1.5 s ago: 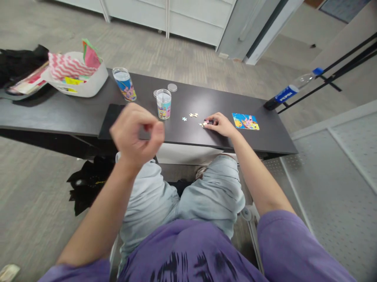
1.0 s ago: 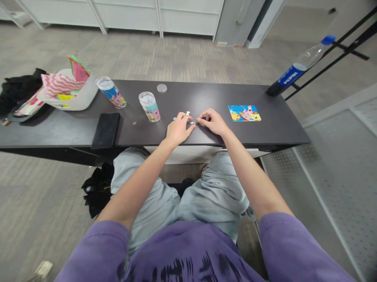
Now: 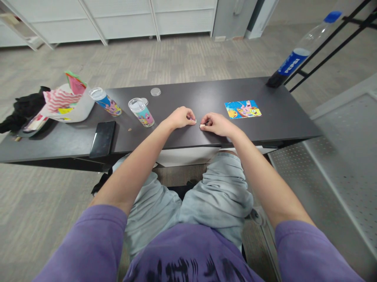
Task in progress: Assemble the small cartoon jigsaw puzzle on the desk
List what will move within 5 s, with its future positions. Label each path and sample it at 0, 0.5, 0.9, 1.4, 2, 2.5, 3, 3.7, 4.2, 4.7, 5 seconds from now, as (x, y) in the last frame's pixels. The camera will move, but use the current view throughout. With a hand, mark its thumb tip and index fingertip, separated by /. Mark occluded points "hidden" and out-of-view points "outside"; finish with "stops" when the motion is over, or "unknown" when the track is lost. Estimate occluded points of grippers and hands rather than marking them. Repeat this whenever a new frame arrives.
teal and pink cartoon puzzle tube: (141, 113) (141, 113) (141, 113) (141, 113) (141, 113) (141, 113) (146, 111) (123, 105) (126, 107) stops
small cartoon jigsaw puzzle (bunch of pieces): (243, 109) (243, 109) (243, 109) (243, 109) (243, 109) (243, 109) (243, 109) (243, 109) (239, 109) (227, 111) (191, 113)
left hand: (194, 124)/(193, 121) (187, 123)/(188, 121) (133, 105)/(135, 99) (157, 122)/(157, 120) (172, 125)/(173, 122) (135, 104)/(131, 98) (153, 121)/(142, 110) (134, 114)/(121, 110) (135, 116)/(122, 114) unknown
right hand: (197, 131)/(203, 126) (194, 126)/(203, 120) (147, 101)/(153, 95) (170, 100)/(168, 98) (179, 119)/(183, 115) (175, 121)/(178, 117) (174, 121)/(181, 115) (160, 90)/(169, 93) (232, 111)/(237, 110) (224, 123)/(228, 115) (198, 121)/(200, 107)

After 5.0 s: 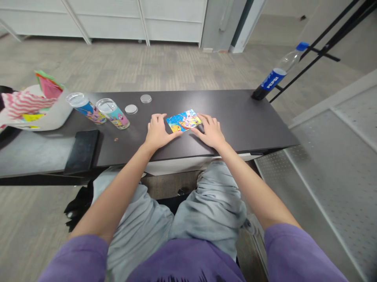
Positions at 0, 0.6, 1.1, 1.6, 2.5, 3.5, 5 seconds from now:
left hand: (179, 133)/(169, 117) (172, 126)/(168, 110) (175, 126)/(171, 113) (180, 128)/(178, 110) (178, 115)/(177, 112) (180, 123)/(180, 119) (179, 127)/(177, 122)
right hand: (190, 130)/(192, 116) (177, 117)/(185, 110) (181, 123)/(186, 111) (185, 131)/(187, 113) (186, 129)/(185, 113) (190, 130)/(194, 119) (198, 130)/(202, 123)

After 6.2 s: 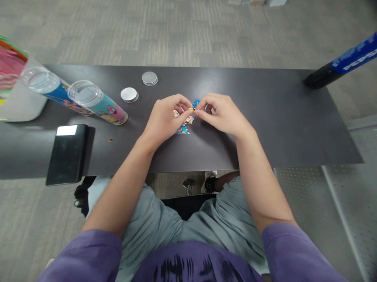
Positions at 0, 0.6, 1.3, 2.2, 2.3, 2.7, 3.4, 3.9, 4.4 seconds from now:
small cartoon jigsaw puzzle (bunch of pieces): (189, 116) (188, 116) (183, 116) (178, 117) (180, 116) stops
left hand: (191, 113)/(189, 111) (183, 137)/(183, 103) (178, 119)/(181, 106) (169, 132)/(166, 119) (169, 132)/(166, 122) (169, 129)/(167, 120) (167, 117)/(169, 112) (163, 127)/(157, 120) (162, 123)/(162, 123)
right hand: (194, 113)/(200, 116) (194, 124)/(198, 102) (189, 119)/(183, 111) (186, 120)/(183, 110) (187, 120)/(184, 108) stops

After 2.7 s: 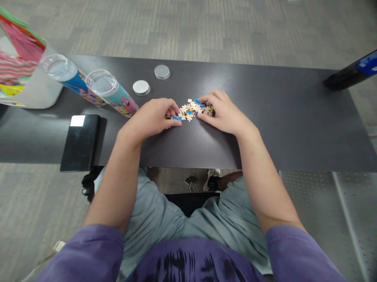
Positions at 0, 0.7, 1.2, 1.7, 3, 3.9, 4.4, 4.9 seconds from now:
small cartoon jigsaw puzzle (bunch of pieces): (190, 111) (191, 110) (189, 110) (191, 110) (193, 110) (197, 110) (202, 108) (187, 109)
left hand: (178, 125)/(177, 116) (177, 113)/(180, 107) (173, 123)/(168, 115) (172, 118)/(173, 118) (189, 112)/(185, 104) (193, 122)/(189, 103) (184, 107)/(190, 105) (179, 120)/(178, 97)
right hand: (198, 116)/(195, 105) (198, 117)/(195, 105) (199, 118)/(195, 105) (199, 118)/(195, 105) (193, 107)/(199, 108) (208, 108)/(207, 107) (207, 125)/(211, 100) (194, 119)/(195, 99)

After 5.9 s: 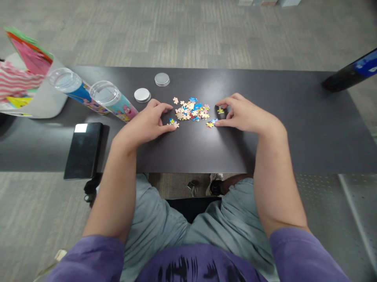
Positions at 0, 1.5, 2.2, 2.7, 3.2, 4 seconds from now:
small cartoon jigsaw puzzle (bunch of pieces): (193, 110) (199, 99) stops
yellow jigsaw piece: hidden hidden (202, 128) (186, 126) (182, 130) (180, 135)
blue and pink jigsaw piece: hidden hidden hidden hidden (214, 114) (230, 121)
left hand: (171, 128)/(173, 112) (202, 120)/(206, 115) (200, 130)/(200, 127) (188, 130)/(185, 128) (181, 128)/(181, 129) (183, 125)/(177, 124)
right hand: (213, 126)/(212, 111) (213, 110)/(214, 106) (206, 103)/(214, 101) (201, 112)/(212, 103) (200, 110)/(204, 103) (230, 120)/(235, 113)

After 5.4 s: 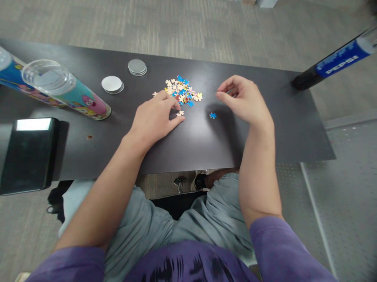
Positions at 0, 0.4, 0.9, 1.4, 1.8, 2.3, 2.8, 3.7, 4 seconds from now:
blue and pink jigsaw piece: (213, 116) (213, 116) (208, 120) (203, 124) (198, 127) stops
blue jigsaw piece: (190, 103) (190, 103) (191, 104) (174, 125) (169, 133) (159, 136) (159, 136) (159, 136) hidden
blue jigsaw piece: hidden hidden hidden hidden hidden hidden (191, 112) (195, 108) (201, 105)
left hand: (178, 118)/(177, 112) (179, 118)/(180, 118) (198, 136)/(199, 132) (155, 107)/(154, 106) (171, 129)/(164, 123) (169, 125)/(165, 120) (176, 115)/(180, 110) (167, 108)/(169, 108) (180, 117)/(183, 117)
right hand: (214, 99)/(218, 95) (211, 116)/(216, 111) (199, 111)/(190, 106) (184, 128)/(174, 129) (196, 113)/(190, 108) (191, 111)/(183, 105) (191, 117)/(187, 115) (192, 112)/(198, 108) (198, 111)/(203, 102)

